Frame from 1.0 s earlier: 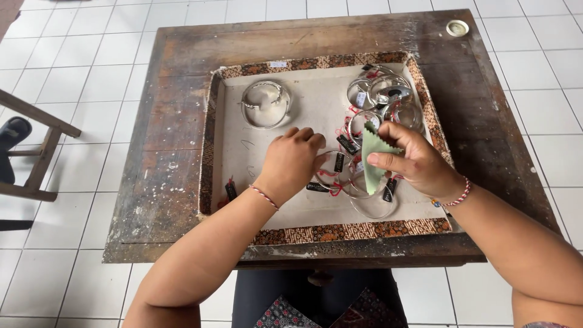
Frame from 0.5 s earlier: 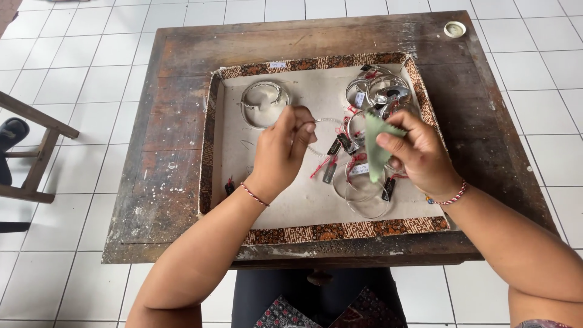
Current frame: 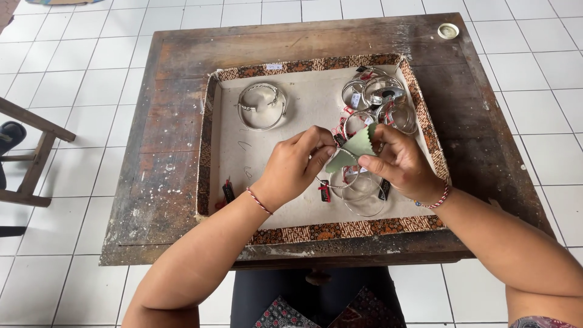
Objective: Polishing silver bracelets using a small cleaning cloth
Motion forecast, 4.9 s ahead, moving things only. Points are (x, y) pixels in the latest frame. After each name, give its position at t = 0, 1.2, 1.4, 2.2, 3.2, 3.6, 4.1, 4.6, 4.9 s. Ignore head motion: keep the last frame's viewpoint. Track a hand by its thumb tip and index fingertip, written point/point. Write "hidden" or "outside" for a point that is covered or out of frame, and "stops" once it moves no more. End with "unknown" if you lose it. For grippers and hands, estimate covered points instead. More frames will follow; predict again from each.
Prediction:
green polishing cloth: (351, 150) (349, 174) (348, 182) (365, 183) (351, 183) (347, 190) (351, 195) (354, 195) (358, 189)
thin silver bracelet with red string and black tag: (337, 162) (344, 158) (341, 163) (352, 161) (348, 160) (346, 163) (348, 166) stops
left hand: (334, 148)/(332, 144) (341, 155)/(345, 168) (346, 158)/(337, 172) (337, 154)/(338, 178) (341, 151)/(331, 175) (346, 161)/(337, 182) (347, 166)/(335, 187) (346, 164)/(337, 187) (351, 170)/(346, 189)
right hand: (364, 165)/(365, 154) (353, 159)/(356, 166) (350, 165)/(353, 172) (362, 164)/(367, 179) (355, 165)/(360, 179) (350, 173)/(358, 184) (350, 179)/(359, 188) (353, 178)/(362, 189) (359, 171)/(366, 184)

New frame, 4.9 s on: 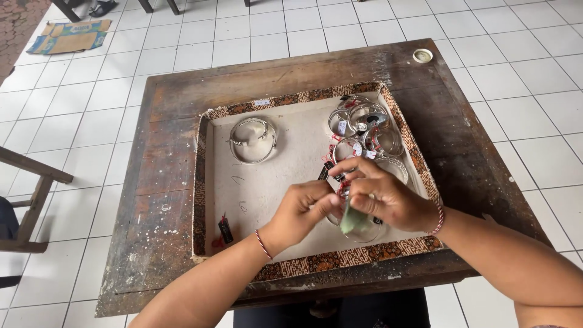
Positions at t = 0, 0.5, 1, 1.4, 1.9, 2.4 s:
left hand: (342, 199)/(340, 217) (338, 195)/(329, 217) (336, 192)/(326, 218) (328, 192)/(318, 220) (328, 195)/(319, 221) (337, 198)/(325, 214)
right hand: (350, 200)/(358, 211) (349, 203)/(358, 213) (350, 198)/(357, 206) (356, 196)/(358, 204) (353, 203)/(358, 214) (344, 210)/(354, 218)

